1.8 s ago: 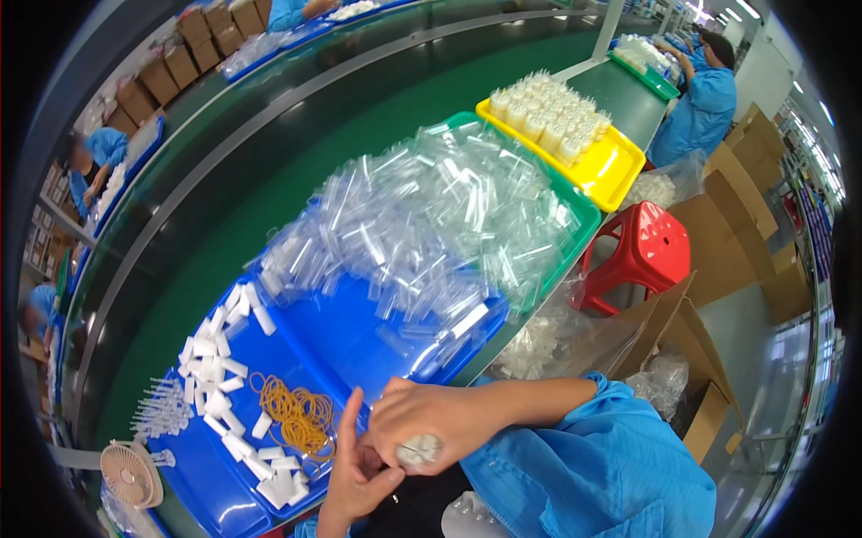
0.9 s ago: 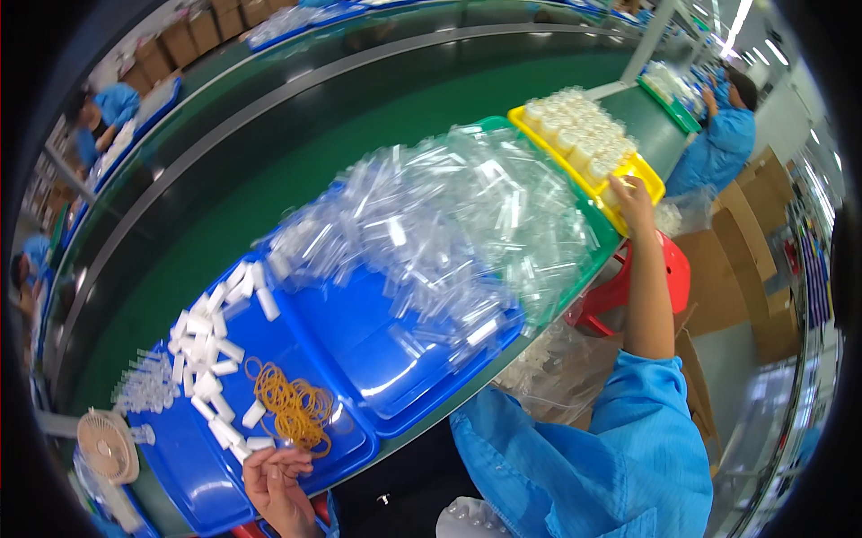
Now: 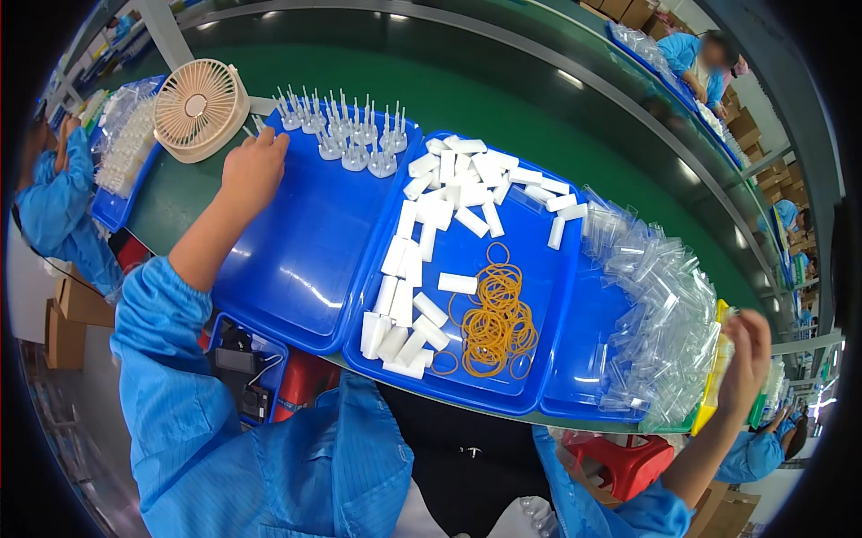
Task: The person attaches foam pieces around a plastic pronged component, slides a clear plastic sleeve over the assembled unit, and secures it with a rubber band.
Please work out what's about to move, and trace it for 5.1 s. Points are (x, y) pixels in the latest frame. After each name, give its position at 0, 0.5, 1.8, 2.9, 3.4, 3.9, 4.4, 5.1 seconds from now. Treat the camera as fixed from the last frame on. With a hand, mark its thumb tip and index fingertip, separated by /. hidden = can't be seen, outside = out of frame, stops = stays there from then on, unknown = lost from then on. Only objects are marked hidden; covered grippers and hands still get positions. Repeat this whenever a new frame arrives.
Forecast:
plastic pronged component: (263, 134) (262, 191) (454, 375) (468, 358) (461, 358) (456, 356) (454, 349) (420, 349)
white foam piece: (471, 222) (459, 217) (505, 326) (487, 348) (480, 348) (483, 351) (479, 339) (442, 327)
white foam piece: (493, 221) (493, 221) (493, 221) (493, 221) (493, 221) (493, 221) (493, 221) (475, 225)
left hand: (272, 164)/(278, 147) (262, 212)/(270, 189) (432, 400)/(446, 392) (443, 373)/(447, 352) (443, 374)/(444, 350) (446, 371)/(448, 347) (443, 365)/(443, 340) (416, 366)/(412, 348)
right hand: (739, 327)/(740, 314) (469, 225)/(469, 212) (507, 326)/(499, 284) (497, 345)/(500, 325) (493, 344)/(489, 318) (486, 355)/(478, 314) (480, 341)/(480, 293) (486, 230)/(485, 217)

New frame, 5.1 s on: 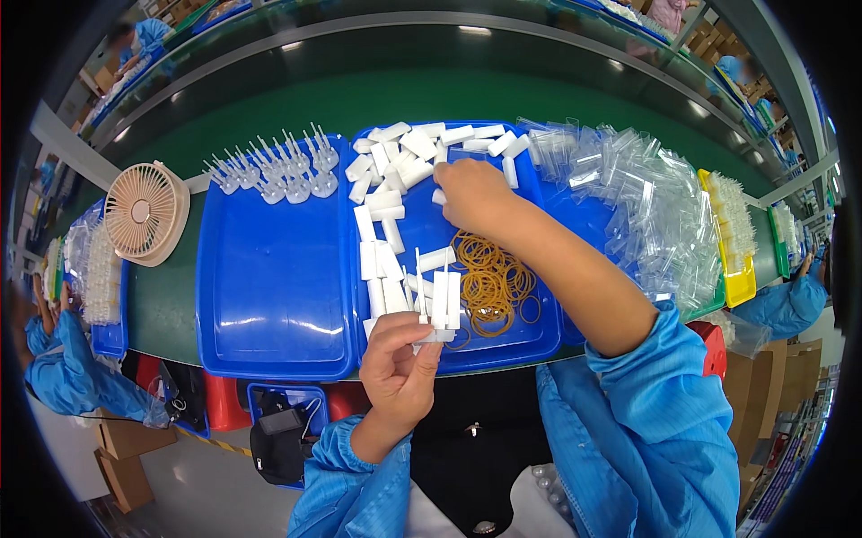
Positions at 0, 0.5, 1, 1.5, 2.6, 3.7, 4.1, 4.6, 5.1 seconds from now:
plastic pronged component: (431, 325) (446, 326) (476, 326) (503, 324) (492, 330) (476, 328) (452, 329) (447, 331) (464, 336)
white foam piece: (446, 300) (462, 300) (490, 305) (523, 319) (518, 321) (504, 312) (473, 302) (469, 302) (472, 309)
white foam piece: (440, 196) (499, 218) (539, 245) (554, 255) (529, 294) (494, 308) (462, 306) (457, 306) (478, 314)
white foam piece: hidden (415, 173) (415, 173) (415, 173) (415, 173) (415, 173) (415, 173) (399, 175) (522, 231)
left hand: (438, 346)/(426, 330) (452, 345)/(441, 328) (475, 347)/(473, 332) (496, 358)/(520, 344) (494, 352)/(517, 344) (481, 343)/(477, 323) (458, 346)/(446, 326) (457, 348)/(441, 327) (468, 351)/(462, 333)
right hand: (453, 196)/(447, 186) (497, 225)/(487, 208) (523, 251)/(526, 230) (555, 254)/(542, 221) (537, 293)/(524, 266) (498, 310)/(482, 277) (431, 188)/(423, 163) (399, 188)/(388, 174) (532, 238)/(523, 211)

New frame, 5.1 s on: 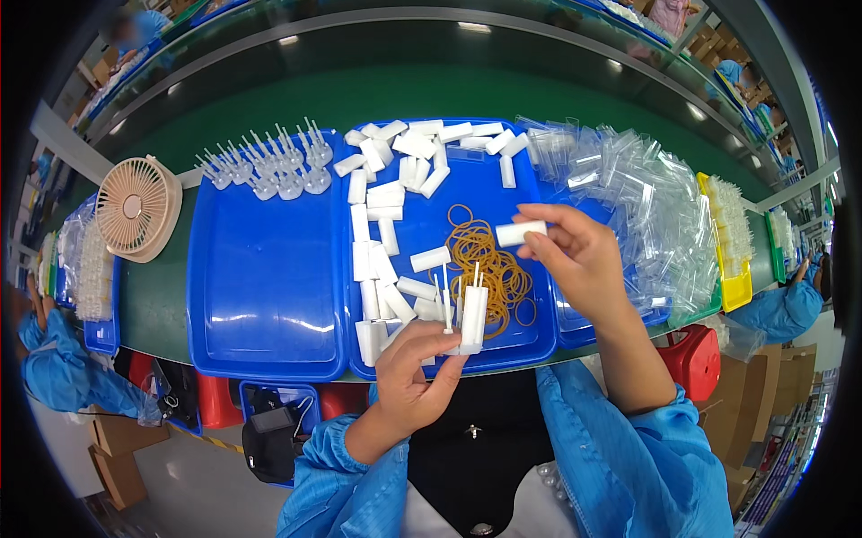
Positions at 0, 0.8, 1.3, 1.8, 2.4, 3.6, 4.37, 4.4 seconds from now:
plastic pronged component: (459, 339) (465, 321) (482, 325) (498, 337) (494, 334) (478, 337) (445, 334) (446, 334)
white foam piece: (474, 317) (475, 294) (505, 307) (522, 324) (520, 321) hidden hidden hidden
white foam piece: (520, 233) (512, 310) (561, 281) (544, 263) (525, 295) (495, 319) (457, 311) (458, 311)
left hand: (463, 354)/(457, 336) (473, 337)/(463, 313) (482, 346)/(500, 330) (492, 367)/(523, 351) (491, 362)/(518, 345) (480, 350)/(473, 329) (450, 351)/(441, 335) (450, 351)/(441, 335)
right hand: (531, 240)/(522, 212) (515, 317)/(509, 286) (565, 273)/(551, 244) (553, 257)/(551, 229) (536, 285)/(530, 269) (510, 312)/(492, 284) (448, 191)/(437, 179) (448, 191)/(439, 179)

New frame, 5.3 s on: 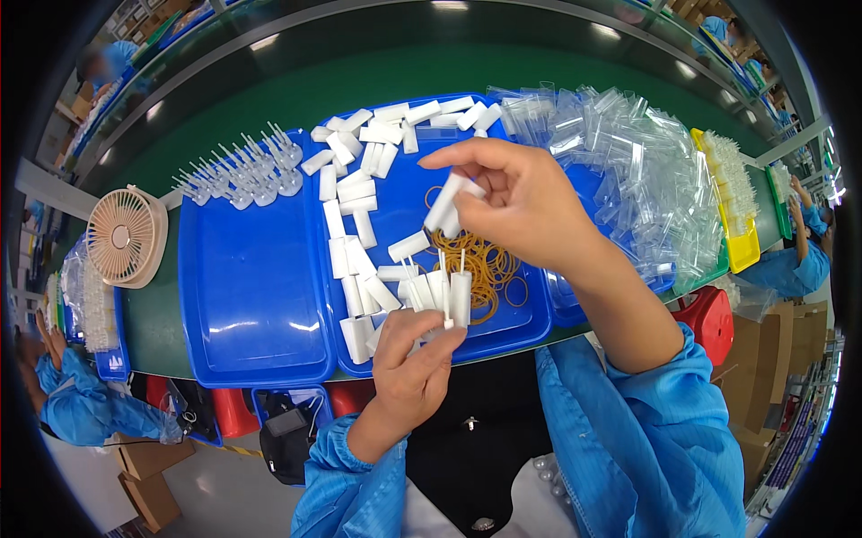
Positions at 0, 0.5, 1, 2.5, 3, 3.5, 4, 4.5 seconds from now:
plastic pronged component: (447, 321) (456, 324) (460, 325) (439, 330) (445, 328) (467, 326) (470, 329) (472, 333)
white foam piece: (461, 299) (481, 303) (486, 308) hidden hidden hidden hidden hidden
white foam piece: (451, 204) (472, 265) (478, 290) (446, 299) (462, 304) (489, 317) (494, 317) (502, 322)
white foam piece: hidden hidden hidden (384, 169) (437, 187) (496, 234) (486, 272) (491, 295)
left hand: (448, 344)/(460, 332) (463, 349)/(480, 337) (462, 344)/(481, 334) (441, 341)/(431, 332) (447, 343)/(449, 334) (463, 354)/(474, 343) (464, 353)/(477, 344) (469, 357)/(484, 346)
right hand: (461, 204)/(435, 180) (479, 251)/(476, 235) (492, 272)/(473, 253) (400, 155)/(384, 152) (435, 197)/(414, 170) (498, 235)/(470, 206) (492, 263)/(464, 241) (504, 281)/(472, 259)

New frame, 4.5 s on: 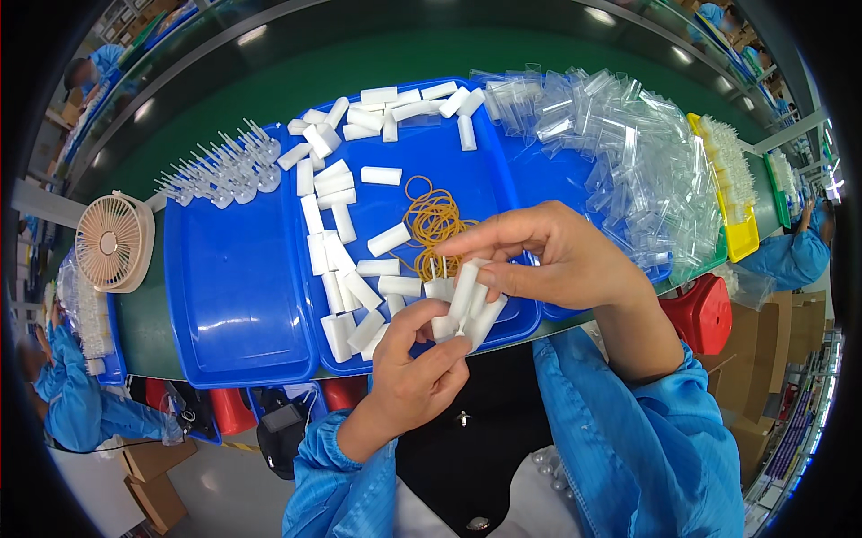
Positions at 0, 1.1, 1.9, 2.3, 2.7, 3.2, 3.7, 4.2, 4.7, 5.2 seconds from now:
plastic pronged component: (455, 328) (444, 308) (454, 316) (484, 310) (473, 297) (466, 300) (465, 292) (458, 295) (451, 295) (451, 293)
clear plastic sleeve: hidden hidden (591, 235) (591, 235) (582, 231) (556, 245) (561, 241) (511, 259) (500, 273) (469, 290)
left hand: (453, 353)/(466, 343) (456, 336)/(434, 289) (478, 329)/(461, 290) (499, 331)/(486, 301) (482, 312)/(469, 286) (478, 312)/(464, 290) (478, 309)/(469, 280) (478, 312)/(465, 283) (471, 305)/(458, 283) (460, 294)/(455, 286)
right hand: (483, 277)/(448, 254) (483, 274)/(466, 244) (476, 331)/(475, 304) (501, 344)/(503, 309) (585, 251)/(586, 222) (557, 254)/(557, 229) (554, 255)/(543, 205) (508, 270)/(496, 222) (512, 279)/(495, 245) (507, 289)/(500, 256)

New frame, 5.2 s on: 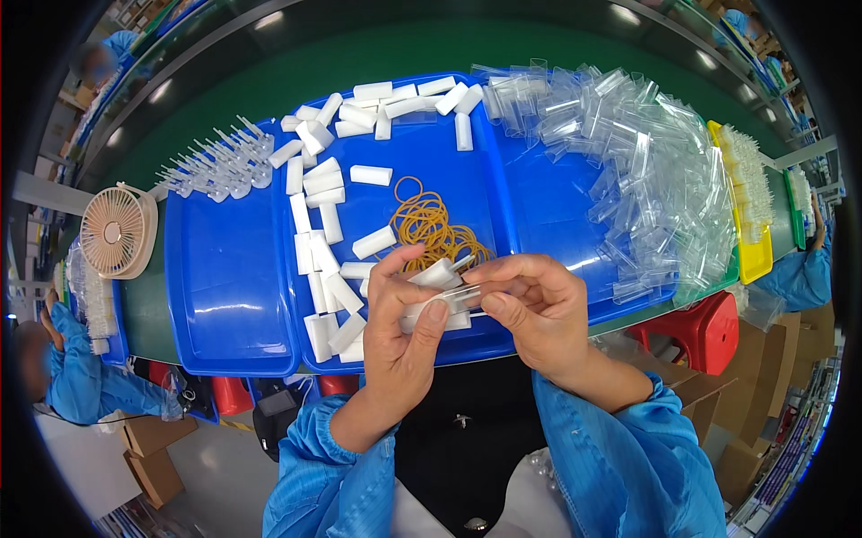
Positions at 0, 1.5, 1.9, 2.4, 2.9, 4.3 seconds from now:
plastic pronged component: (431, 304) (439, 310) (442, 322) (438, 323) (437, 324) (439, 311)
clear plastic sleeve: (447, 304) (446, 313) (445, 323) (434, 325) (432, 328) (440, 314)
clear plastic sleeve: hidden hidden hidden hidden (591, 194) (498, 284)
left hand: (439, 306)/(436, 297) (429, 415)/(410, 261) (451, 335)/(451, 299) (445, 335)/(439, 308) (446, 338)/(446, 309) (456, 324)/(451, 296)
right hand: (487, 307)/(483, 271) (468, 335)/(465, 314) (469, 354)/(472, 337) (579, 239)/(573, 228) (595, 211)/(584, 200) (485, 297)/(482, 241)

